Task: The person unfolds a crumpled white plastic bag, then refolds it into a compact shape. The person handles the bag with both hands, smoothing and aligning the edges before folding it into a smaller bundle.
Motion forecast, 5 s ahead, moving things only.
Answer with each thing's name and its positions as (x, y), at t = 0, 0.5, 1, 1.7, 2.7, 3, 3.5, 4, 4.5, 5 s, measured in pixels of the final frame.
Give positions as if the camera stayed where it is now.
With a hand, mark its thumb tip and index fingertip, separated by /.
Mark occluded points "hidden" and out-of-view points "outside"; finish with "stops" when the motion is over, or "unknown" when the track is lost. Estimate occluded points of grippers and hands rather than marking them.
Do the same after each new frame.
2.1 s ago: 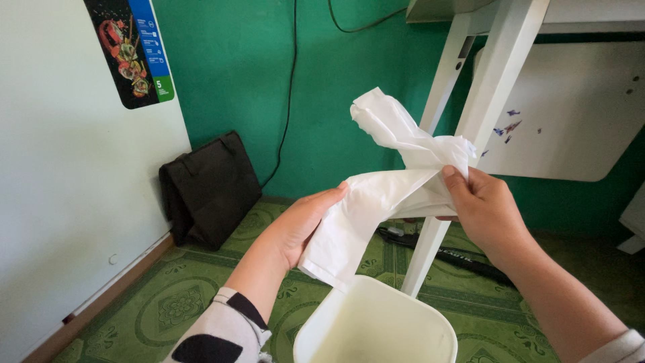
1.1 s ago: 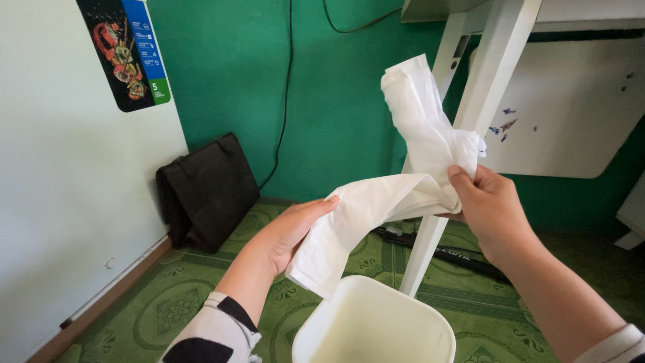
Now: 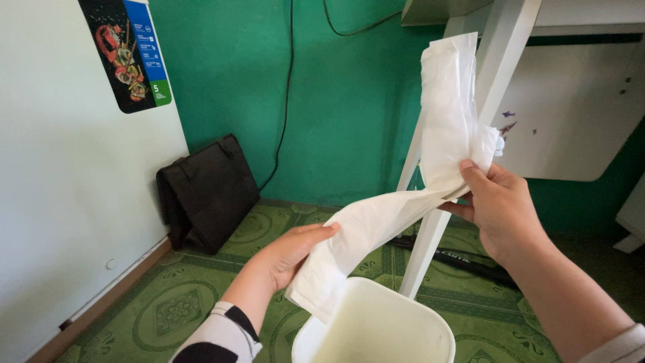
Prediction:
white plastic bag: (413, 203) (419, 202) (422, 200) (426, 197) (430, 193) (429, 194) (431, 196) (430, 200) (427, 201) (425, 197)
left hand: (337, 226)/(347, 234) (341, 234)/(352, 240) (347, 240)/(355, 246) (350, 247)/(358, 253) (349, 244)/(354, 246) (348, 241)/(354, 243) (341, 235)/(352, 227) (352, 202)/(361, 194) (385, 192)/(386, 170) (417, 212)/(417, 182)
right hand: (463, 159)/(449, 171) (471, 156)/(455, 166) (472, 153)/(463, 164) (475, 152)/(468, 160) (479, 154)/(478, 166) (479, 154)/(470, 164) (480, 156)/(474, 165) (476, 154)/(467, 161) (469, 157)/(459, 160) (464, 156)/(448, 159)

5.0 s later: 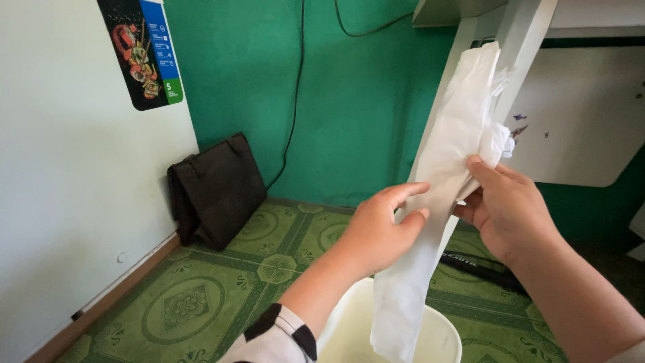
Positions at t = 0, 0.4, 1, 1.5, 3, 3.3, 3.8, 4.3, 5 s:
white plastic bag: (433, 200) (431, 199) (427, 205) (426, 205) (419, 212) stops
left hand: (425, 214)/(426, 184) (430, 211)/(424, 176) (432, 210)/(416, 169) (435, 211)/(414, 171) (415, 193)/(417, 172) (410, 191)/(413, 172) (408, 188)/(412, 172) (404, 181)/(413, 169) (399, 179)/(414, 166)
right hand: (474, 159)/(458, 162) (467, 159)/(451, 164) (456, 162)/(441, 170) (454, 162)/(440, 171) (436, 161)/(427, 166) (426, 170)/(421, 166) (429, 180)/(421, 165) (436, 177)/(424, 171) (445, 172)/(430, 169)

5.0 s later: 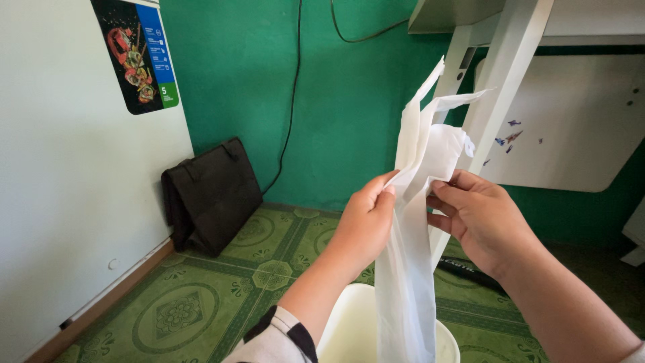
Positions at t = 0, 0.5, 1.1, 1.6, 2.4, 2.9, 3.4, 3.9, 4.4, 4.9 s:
left hand: (391, 186)/(406, 173) (385, 187)/(399, 176) (378, 183)/(390, 180) (370, 185)/(382, 188) (361, 187)/(371, 200) (358, 187)/(370, 194) (359, 188)/(373, 193) (359, 186)/(370, 195) (358, 185)/(371, 190) (363, 188)/(376, 195)
right hand: (436, 178)/(422, 175) (439, 178)/(426, 173) (442, 176)/(430, 171) (444, 174)/(428, 169) (451, 174)/(434, 170) (456, 175)/(439, 177) (456, 173)/(441, 178) (459, 177)/(440, 182) (463, 178)/(438, 181) (460, 183)/(439, 189)

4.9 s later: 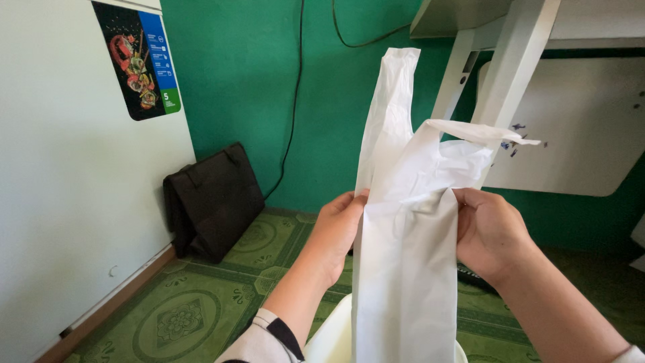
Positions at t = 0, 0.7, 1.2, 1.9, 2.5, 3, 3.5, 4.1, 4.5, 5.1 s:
white plastic bag: (408, 228) (407, 230) (405, 234) (404, 231) (400, 227) (398, 229) (393, 228) (391, 227) stops
left hand: (364, 193)/(378, 199) (381, 192)/(391, 195) (390, 198)/(395, 204) (376, 195)/(387, 199) (371, 192)/(382, 198) (367, 192)/(375, 196) (364, 191)/(374, 198) (364, 189)/(375, 195) (360, 188)/(372, 192) (369, 186)/(381, 189)
right hand: (463, 187)/(441, 193) (456, 193)/(431, 194) (446, 197)/(421, 197) (448, 192)/(432, 197) (455, 185)/(441, 187) (468, 155)/(450, 173) (463, 150)/(465, 156) (441, 154)/(464, 147) (420, 163)/(448, 153) (392, 182)/(431, 157)

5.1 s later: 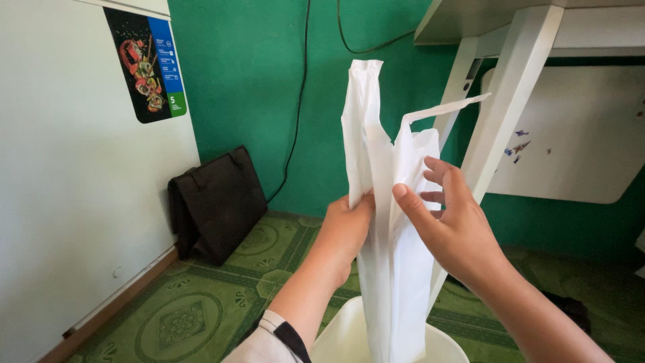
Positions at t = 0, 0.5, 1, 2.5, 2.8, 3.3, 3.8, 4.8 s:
white plastic bag: (395, 228) (401, 230) (406, 232) (411, 230) (411, 231) (410, 229) (408, 226) (400, 220)
left hand: (372, 191)/(384, 194) (384, 193)/(392, 197) (393, 194)/(396, 204) (392, 195)/(399, 201) (390, 195)/(399, 200) (385, 193)/(394, 198) (373, 185)/(382, 190) (346, 165)/(360, 167)
right hand: (397, 188)/(434, 164) (382, 195)/(431, 176) (383, 197)/(426, 172) (403, 183)/(420, 190) (414, 178)/(426, 191) (414, 190)/(416, 197) (433, 176)/(424, 194) (449, 160)/(442, 173)

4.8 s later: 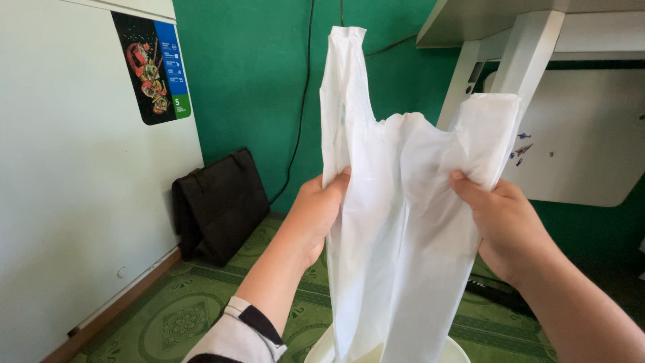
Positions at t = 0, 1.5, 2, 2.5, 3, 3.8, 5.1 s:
white plastic bag: (401, 224) (365, 226) (350, 234) (344, 242) (338, 244) (343, 246) (368, 246)
left hand: (348, 169)/(362, 172) (299, 156)/(311, 166) (289, 159)/(307, 175) (285, 172)/(302, 183) (280, 178)/(298, 187) (260, 174)/(273, 180) (304, 160)/(303, 172)
right hand: (451, 166)/(444, 178) (448, 172)/(455, 190) (427, 166)/(430, 193) (405, 195)/(415, 213) (384, 212)/(393, 205) (393, 192)/(411, 203) (389, 185)/(397, 197)

